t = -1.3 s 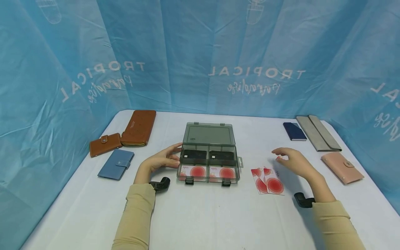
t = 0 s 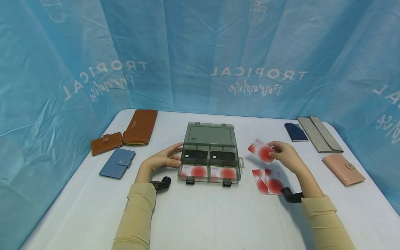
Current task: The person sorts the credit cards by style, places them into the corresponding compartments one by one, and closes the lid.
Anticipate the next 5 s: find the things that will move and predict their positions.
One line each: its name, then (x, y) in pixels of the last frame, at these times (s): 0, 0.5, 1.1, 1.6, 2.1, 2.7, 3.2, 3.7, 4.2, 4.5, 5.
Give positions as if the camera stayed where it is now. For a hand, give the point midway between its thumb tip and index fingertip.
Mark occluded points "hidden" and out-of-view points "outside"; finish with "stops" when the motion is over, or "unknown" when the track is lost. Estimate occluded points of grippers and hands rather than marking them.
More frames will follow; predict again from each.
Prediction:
red and white credit card: (262, 151) (225, 156) (199, 169) (194, 170) stops
red and white credit card: (274, 181) (274, 181) (274, 181) (274, 181) (274, 181) (274, 181) (274, 182) (272, 177) (260, 158) (247, 154) (223, 170)
red and white credit card: (266, 178) (266, 178) (266, 178) (266, 178) (266, 178) (266, 178) (266, 178) (262, 174) (268, 170) stops
right hand: (262, 150) (227, 154) (201, 165) (198, 167) (206, 163) (250, 166) (270, 179) (270, 174) (259, 155) (246, 152) (220, 162)

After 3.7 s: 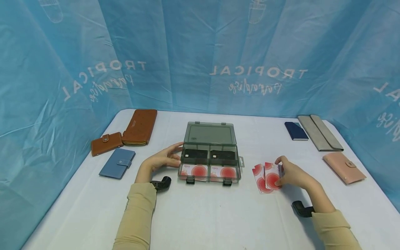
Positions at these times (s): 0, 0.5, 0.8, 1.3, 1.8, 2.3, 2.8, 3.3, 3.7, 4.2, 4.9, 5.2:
red and white credit card: (273, 176) (260, 157) (246, 153) (223, 169) stops
red and white credit card: (262, 174) (268, 170) (268, 170) (268, 170) (268, 170) (267, 169) (266, 168) (264, 167) (264, 160) (236, 150) (196, 170) (195, 169)
right hand: (270, 173) (259, 154) (246, 151) (220, 161) (221, 165) (238, 161) (263, 168) (264, 170) (262, 157) (238, 146) (200, 166) (199, 166)

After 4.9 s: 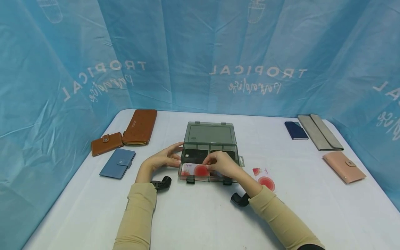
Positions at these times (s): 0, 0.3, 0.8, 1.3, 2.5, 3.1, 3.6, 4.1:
red and white credit card: (264, 180) (264, 180) (264, 180) (264, 180) (263, 161) (238, 150) (225, 171) hidden
right hand: (200, 166) (199, 165) (207, 164) (248, 158) (263, 164) (241, 148) (226, 165) unknown

